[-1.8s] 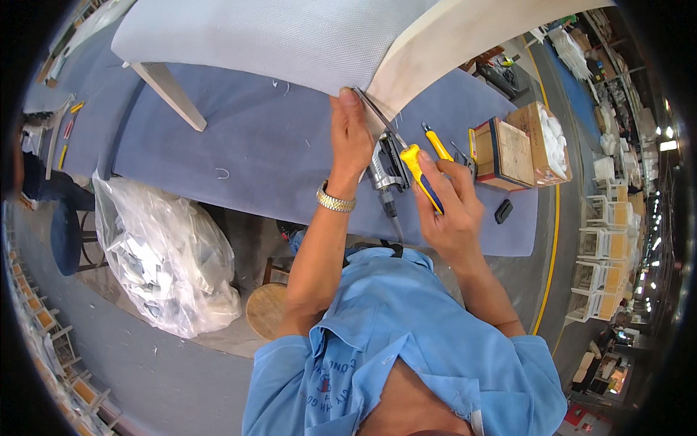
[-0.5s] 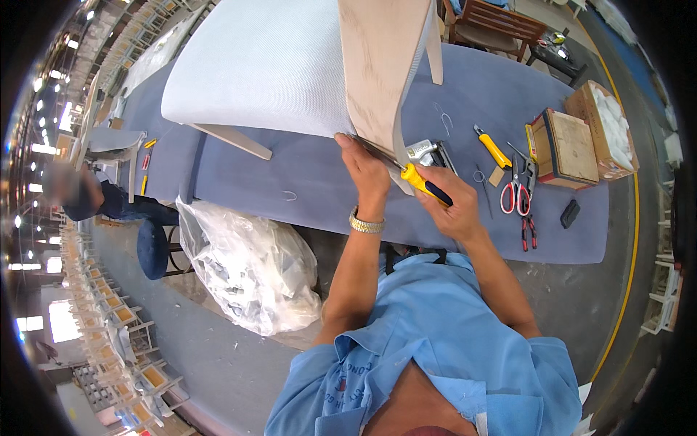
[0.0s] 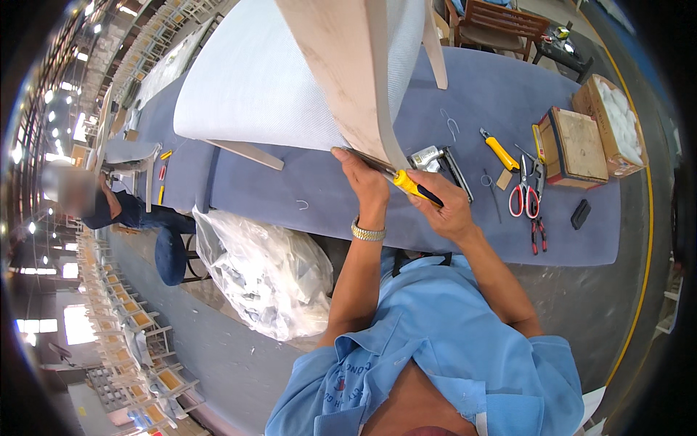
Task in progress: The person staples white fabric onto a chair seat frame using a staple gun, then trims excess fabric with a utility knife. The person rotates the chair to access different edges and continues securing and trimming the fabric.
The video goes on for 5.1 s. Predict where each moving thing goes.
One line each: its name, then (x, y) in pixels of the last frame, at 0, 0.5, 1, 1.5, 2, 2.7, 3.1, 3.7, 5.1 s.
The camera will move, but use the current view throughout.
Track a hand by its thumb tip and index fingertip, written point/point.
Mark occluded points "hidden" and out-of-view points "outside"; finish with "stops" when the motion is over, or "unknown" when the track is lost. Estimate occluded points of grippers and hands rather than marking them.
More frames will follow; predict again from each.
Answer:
wooden chair with white upholstered seat: (272, 87) (272, 87) (272, 87) (272, 87) (272, 87) (272, 87) (272, 87) (272, 87) (272, 67)
yellow and blue screwdriver: (403, 181) (400, 185) (394, 189) (403, 186) (401, 185) (409, 181) (418, 178) (453, 241) (479, 159)
left hand: (330, 154)/(341, 131) (332, 157)/(340, 135) (353, 165)/(344, 149) (335, 158)/(343, 136) (334, 160)/(340, 137) (337, 157)/(353, 133) (356, 147)/(370, 128) (407, 259)/(412, 253) (209, 129)/(221, 123)
right hand: (412, 198)/(412, 173) (411, 197)/(406, 173) (399, 207)/(410, 180) (405, 201)/(418, 177) (402, 200)/(415, 179) (410, 190)/(417, 178) (419, 181)/(410, 189) (452, 251)/(452, 238) (425, 136)/(408, 134)

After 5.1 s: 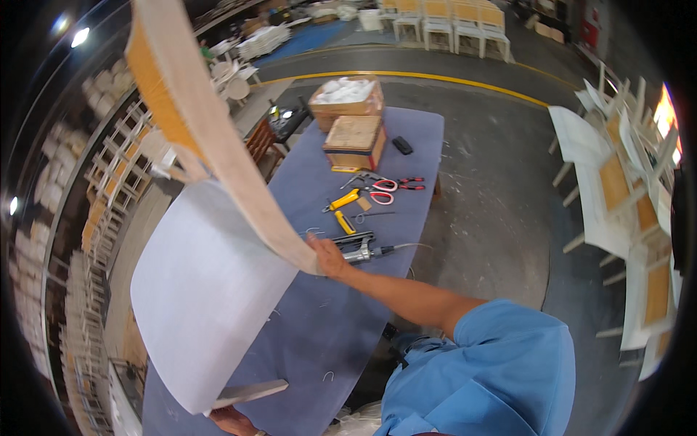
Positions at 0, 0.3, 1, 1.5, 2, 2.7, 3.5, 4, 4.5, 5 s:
wooden chair with white upholstered seat: (207, 289) (222, 283) (186, 318) (211, 234) (236, 221) (229, 207) (233, 273) (234, 283) (236, 295) (210, 293)
yellow utility knife: (343, 201) (343, 201) (343, 201) (343, 201) (343, 201) (343, 201) (343, 201) (340, 200) (365, 151) (376, 203)
round wooden stool: hidden hidden hidden (477, 314) (463, 361) hidden hidden hidden hidden hidden
white fabric scrap: hidden hidden hidden hidden (281, 269) (282, 266) (284, 262) (301, 255) (306, 254) (306, 251)
left hand: (211, 405)/(214, 397) (236, 347)/(239, 340) (255, 332)/(262, 320) (276, 303)/(282, 294) (293, 298)/(295, 287) (295, 268)/(285, 256) (279, 263)/(274, 252) (303, 255)/(291, 246) (304, 281)/(302, 264) (299, 249)/(307, 237)
right hand: (310, 235)/(305, 251) (319, 228)/(312, 245) (279, 290)/(279, 290) (456, 310)/(457, 308) (454, 358)/(455, 355) (448, 320)/(450, 323) (455, 215)/(451, 216) (351, 199)/(343, 194) (373, 154)/(368, 147) (380, 190)/(356, 188)

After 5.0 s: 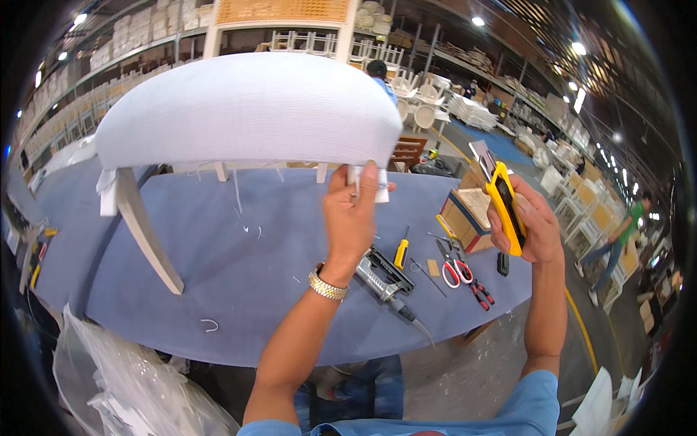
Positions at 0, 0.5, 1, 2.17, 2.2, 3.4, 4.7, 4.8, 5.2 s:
yellow utility knife: (503, 205) (465, 157) (391, 166) (394, 170) (394, 170) (416, 173) (406, 172) stops
left hand: (372, 167)/(384, 181) (377, 173)/(388, 187) (377, 182)/(384, 187) (370, 187)/(384, 195) (370, 186)/(384, 194) (378, 184)/(381, 185) (377, 188)/(381, 186) stops
right hand: (516, 201)/(486, 186) (471, 177)/(465, 149) (419, 185)/(390, 152) (433, 186)/(400, 159) (434, 186)/(401, 159) (441, 192)/(412, 168) (426, 189)/(418, 170) (428, 189)/(421, 171) (444, 190)/(423, 170)

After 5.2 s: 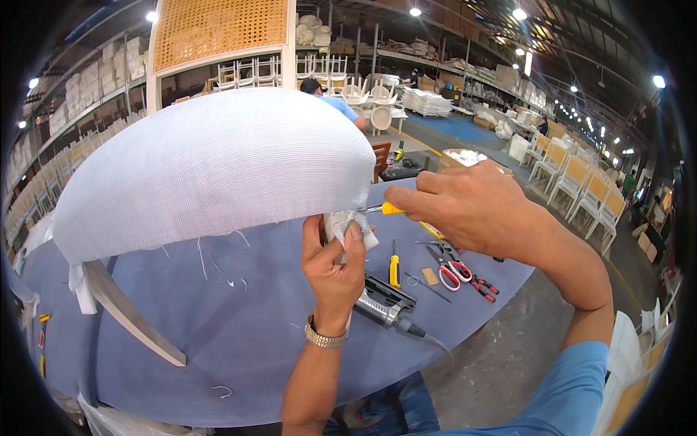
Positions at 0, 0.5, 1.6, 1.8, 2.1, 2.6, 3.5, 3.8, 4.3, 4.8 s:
yellow utility knife: (393, 208) (397, 211) (390, 208) (393, 206) (391, 209) (416, 208) (401, 207) (439, 185) (444, 202) (425, 264)
white fabric scrap: (355, 229) (353, 230) (355, 229) (353, 230) (353, 230) (361, 226) (360, 226) (357, 224) (363, 241) outside
left hand: (356, 228)/(366, 227) (355, 228)/(367, 228) (357, 228)/(363, 224) (357, 229)/(365, 226) (356, 229)/(362, 228) (367, 229)/(361, 222) (367, 231)/(363, 226) (367, 231)/(361, 229) (361, 243)/(358, 235) outside
right hand: (434, 213)/(408, 198) (425, 219)/(405, 201) (421, 217)/(404, 196) (432, 214)/(408, 196) (433, 217)/(408, 197) (444, 219)/(414, 194) (434, 213)/(404, 194) (476, 193)/(451, 169) (450, 219)/(432, 186) (426, 241)/(414, 234)

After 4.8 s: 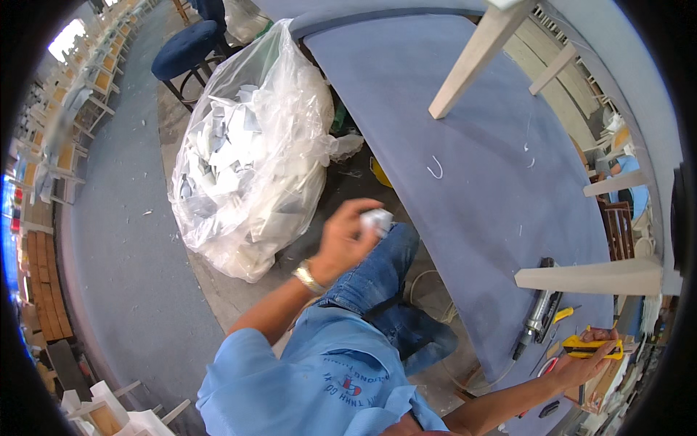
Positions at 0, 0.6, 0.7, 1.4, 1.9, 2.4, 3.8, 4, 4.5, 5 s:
wooden chair with white upholstered seat: (643, 98) (637, 128) (627, 121) (628, 105) (593, 76) (615, 76) stops
yellow utility knife: (591, 348) (577, 305) (575, 294) (596, 272) (594, 249) (633, 315) (631, 153) (627, 155) (622, 154) (627, 156)
left hand: (377, 223)/(380, 218) (405, 30)/(405, 26) (450, 14)/(449, 12) (528, 58)/(517, 74) (518, 171)/(504, 133) (528, 58)/(504, 21) (590, 125)/(568, 26) (590, 125)/(568, 28) (591, 126)/(567, 26) (588, 132)/(570, 27)
right hand: (611, 345)/(613, 331) (591, 312)/(593, 299) (587, 297)/(590, 292) (607, 276)/(608, 270) (607, 256)/(609, 250) (648, 304)/(650, 292) (633, 172)/(646, 165) (640, 181)/(646, 168) (633, 179)/(644, 166) (626, 172)/(640, 162)

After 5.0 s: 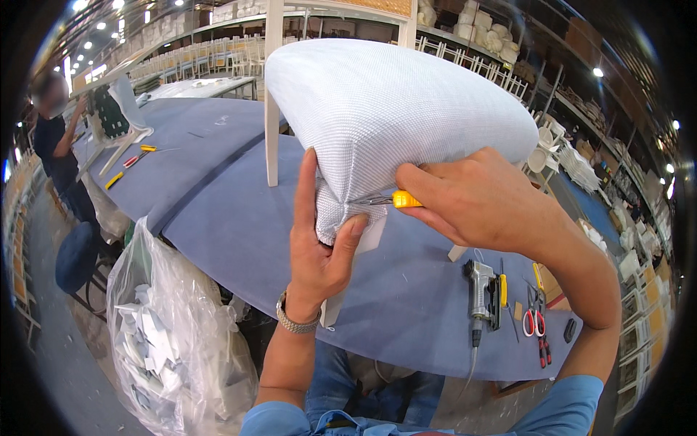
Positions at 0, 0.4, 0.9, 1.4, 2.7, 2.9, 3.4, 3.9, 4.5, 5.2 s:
yellow utility knife: (405, 199) (404, 198) (401, 200) (424, 196) (400, 208) (398, 206) (401, 202) (407, 201) (419, 194) (548, 208)
left hand: (363, 217)/(306, 153) (366, 217)/(308, 151) (363, 219)/(306, 156) (361, 218)/(303, 158) (353, 225)/(358, 222) (358, 224)/(362, 220) (353, 224)/(353, 214) (356, 223)/(359, 218) (354, 223)/(357, 216) (421, 233)/(418, 218)
right hand: (411, 212)/(420, 190) (411, 213)/(423, 190) (432, 202)/(428, 188) (455, 202)/(451, 188) (405, 217)/(418, 198) (404, 213)/(415, 196) (412, 218)/(419, 196) (430, 201)/(424, 190) (437, 196)/(435, 183) (523, 220)/(531, 196)

